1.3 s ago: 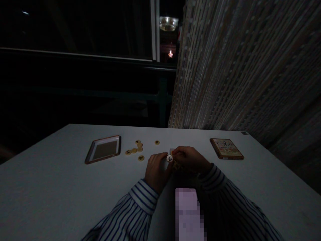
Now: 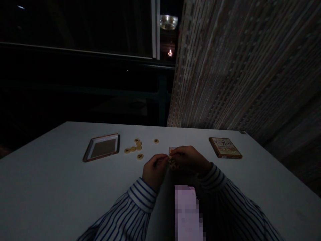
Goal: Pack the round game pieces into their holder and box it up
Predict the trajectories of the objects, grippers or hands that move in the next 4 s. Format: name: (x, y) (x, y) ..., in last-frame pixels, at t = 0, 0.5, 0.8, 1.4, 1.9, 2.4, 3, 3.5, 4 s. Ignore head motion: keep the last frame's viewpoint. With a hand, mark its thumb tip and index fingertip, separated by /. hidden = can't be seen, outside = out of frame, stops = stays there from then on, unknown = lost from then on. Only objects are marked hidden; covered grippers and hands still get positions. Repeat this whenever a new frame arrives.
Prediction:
round wooden game piece: (170, 158) (168, 158) (168, 156) (170, 156) (168, 156) (168, 155) (171, 156) (176, 153) (186, 148)
left hand: (168, 158)/(168, 158) (165, 156)/(164, 156) (165, 155)/(166, 154) (168, 157)/(168, 155) (166, 156)/(166, 153) (167, 157)/(166, 154) (167, 157)/(169, 156) (172, 165)/(171, 157) (174, 171)/(173, 158)
right hand: (173, 157)/(169, 157) (173, 157)/(169, 155) (172, 157)/(168, 155) (173, 156)/(169, 156) (169, 160)/(166, 155) (168, 161)/(167, 154) (170, 159)/(170, 154) (177, 157)/(175, 150) (187, 151)/(185, 145)

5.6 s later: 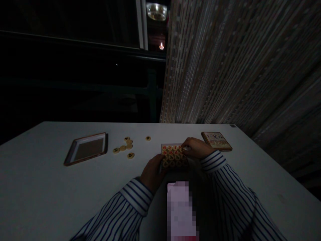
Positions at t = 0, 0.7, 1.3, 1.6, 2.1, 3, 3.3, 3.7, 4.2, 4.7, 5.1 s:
left hand: (165, 168)/(166, 156) (165, 168)/(166, 156) (165, 168)/(166, 157) (165, 168)/(166, 156) (165, 168)/(166, 156) (165, 168)/(166, 156) (165, 169)/(166, 156) (167, 168)/(166, 156) (164, 163)/(163, 154) (141, 156)/(141, 149) (130, 157)/(129, 151)
right hand: (184, 152)/(182, 147) (184, 153)/(182, 148) (185, 149)/(181, 148) (185, 150)/(181, 148) (185, 151)/(181, 149) (186, 149)/(182, 147) (186, 148)/(182, 147) (185, 147)/(182, 148) (182, 144)/(180, 146) (180, 140)/(177, 139) (173, 143)/(171, 141)

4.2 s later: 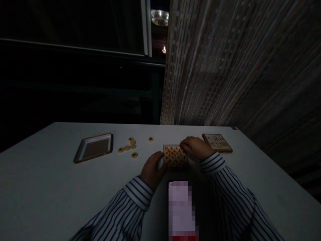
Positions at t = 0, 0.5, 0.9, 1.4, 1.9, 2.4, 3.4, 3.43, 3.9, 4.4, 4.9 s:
round wooden game piece: (134, 155) (134, 155) (134, 155) (134, 155) (135, 157) (134, 158) (139, 154) (139, 154) (147, 155) (156, 153) (164, 148)
left hand: (166, 163)/(164, 154) (144, 155)/(144, 149) (134, 157)/(133, 150) (134, 163)/(133, 152) (135, 160)/(135, 151) (134, 160)/(136, 152) (139, 156)/(139, 149) (140, 156)/(139, 149) (147, 158)/(146, 150) (156, 156)/(156, 148) (164, 152)/(163, 144)
right hand: (183, 145)/(181, 147) (181, 141)/(178, 140) (175, 144)/(172, 142) (149, 152)/(148, 152) (139, 157)/(138, 156) (140, 157)/(137, 156) (146, 153)/(140, 152) (146, 153)/(140, 152) (153, 153)/(148, 154) (159, 150)/(157, 151) (166, 147)/(165, 147)

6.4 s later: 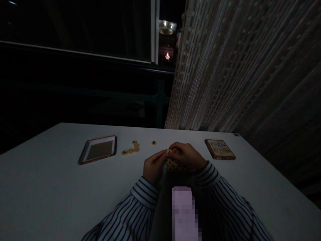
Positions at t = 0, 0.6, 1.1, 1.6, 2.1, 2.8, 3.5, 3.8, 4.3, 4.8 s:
round wooden game piece: (169, 152) (169, 154) (169, 154) (176, 151) (181, 151) (180, 154) stops
left hand: (166, 154)/(168, 151) (166, 153)/(167, 152) (166, 154)/(167, 152) (165, 155)/(165, 154) (166, 157)/(166, 156) stops
right hand: (168, 155)/(168, 151) (170, 157)/(166, 151) (168, 158)/(167, 152) (176, 155)/(173, 148) (182, 154)/(179, 149) (183, 157)/(180, 154) (182, 157)/(179, 154) (183, 157)/(180, 155) (183, 157)/(182, 158) (184, 155)/(181, 155)

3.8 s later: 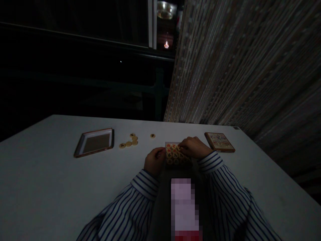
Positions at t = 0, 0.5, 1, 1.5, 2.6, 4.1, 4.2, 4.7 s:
left hand: (166, 151)/(166, 150) (166, 151)/(166, 150) (166, 151)/(166, 151) (166, 151)/(166, 150) (166, 151)/(166, 151) (169, 159)/(170, 153) (169, 160)/(170, 153) (167, 162)/(166, 155)
right hand: (182, 150)/(179, 148) (183, 150)/(182, 151) (183, 147)/(180, 148) (183, 149)/(182, 151) (184, 150)/(181, 152) (191, 154)/(184, 152) stops

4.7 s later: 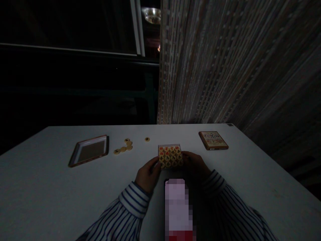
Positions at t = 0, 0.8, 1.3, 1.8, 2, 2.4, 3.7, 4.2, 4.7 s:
clear plastic holder with game pieces: (171, 156) (168, 156) (168, 155) (168, 155) (168, 155) (168, 155) (157, 153) stops
left hand: (160, 164)/(160, 157) (158, 162)/(160, 158) (157, 162)/(160, 158) (157, 162)/(159, 158) (157, 162)/(159, 157) (158, 163)/(159, 158) (128, 151)/(128, 146) (123, 153)/(124, 145) (123, 152)/(125, 145)
right hand: (184, 156)/(178, 154) (179, 152)/(175, 150) (178, 153)/(172, 150) (176, 153)/(173, 151) (175, 153)/(173, 152) (175, 153)/(173, 151) (159, 145)/(158, 145) (138, 148)/(139, 149) (136, 149)/(136, 149)

